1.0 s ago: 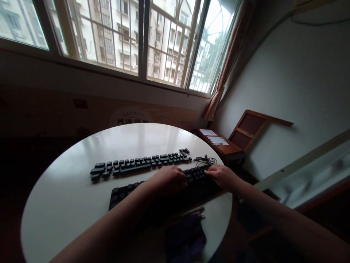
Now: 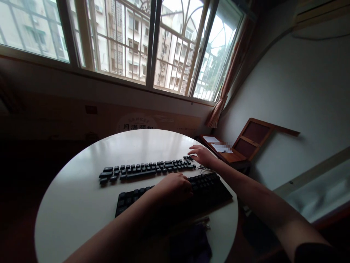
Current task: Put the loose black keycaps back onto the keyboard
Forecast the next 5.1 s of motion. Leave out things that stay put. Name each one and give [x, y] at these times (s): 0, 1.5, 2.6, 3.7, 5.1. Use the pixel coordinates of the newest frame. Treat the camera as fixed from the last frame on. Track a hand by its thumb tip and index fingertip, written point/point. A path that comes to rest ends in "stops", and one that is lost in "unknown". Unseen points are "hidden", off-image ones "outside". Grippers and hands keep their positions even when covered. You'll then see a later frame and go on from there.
small black keycap: [188, 157] [188, 157] [188, 157] [189, 157] [219, 176]
small black keycap: [185, 158] [209, 166] [214, 177] hidden hidden
left hand: [190, 195]/[189, 195] [189, 192]/[183, 193] stops
right hand: [192, 157]/[188, 155] [213, 168]/[210, 167] [217, 183]/[213, 183] [190, 157]/[187, 154] [220, 181]/[217, 179]

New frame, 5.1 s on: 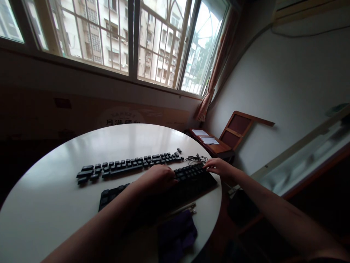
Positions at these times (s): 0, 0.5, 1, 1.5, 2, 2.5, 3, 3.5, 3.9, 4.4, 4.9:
long black keycap: [179, 150] [179, 150] [179, 150] [179, 150] [179, 150] [179, 150] [179, 150] [179, 150] [179, 152] [180, 148] [202, 160]
right hand: [206, 171]/[203, 170] [206, 171]/[202, 170] [206, 171]/[202, 169] [206, 171]/[203, 170] [205, 171]/[202, 171] [209, 180]/[206, 165] [200, 178]/[196, 168] [184, 151]/[180, 147] [183, 155]/[178, 148] [181, 152]/[179, 148] [203, 167]/[199, 160]

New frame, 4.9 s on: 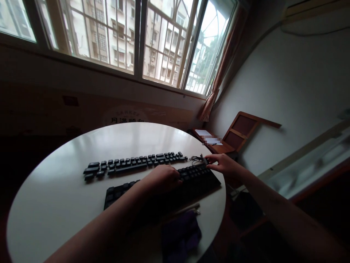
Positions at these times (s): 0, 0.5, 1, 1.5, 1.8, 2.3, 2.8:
long black keycap: [207, 161] [214, 169] stops
right hand: [207, 167]/[203, 160] [215, 175]/[209, 167] [215, 175]/[207, 167] [216, 175]/[208, 167] [215, 175]/[210, 172] [215, 170]/[213, 167] [214, 172]/[213, 168]

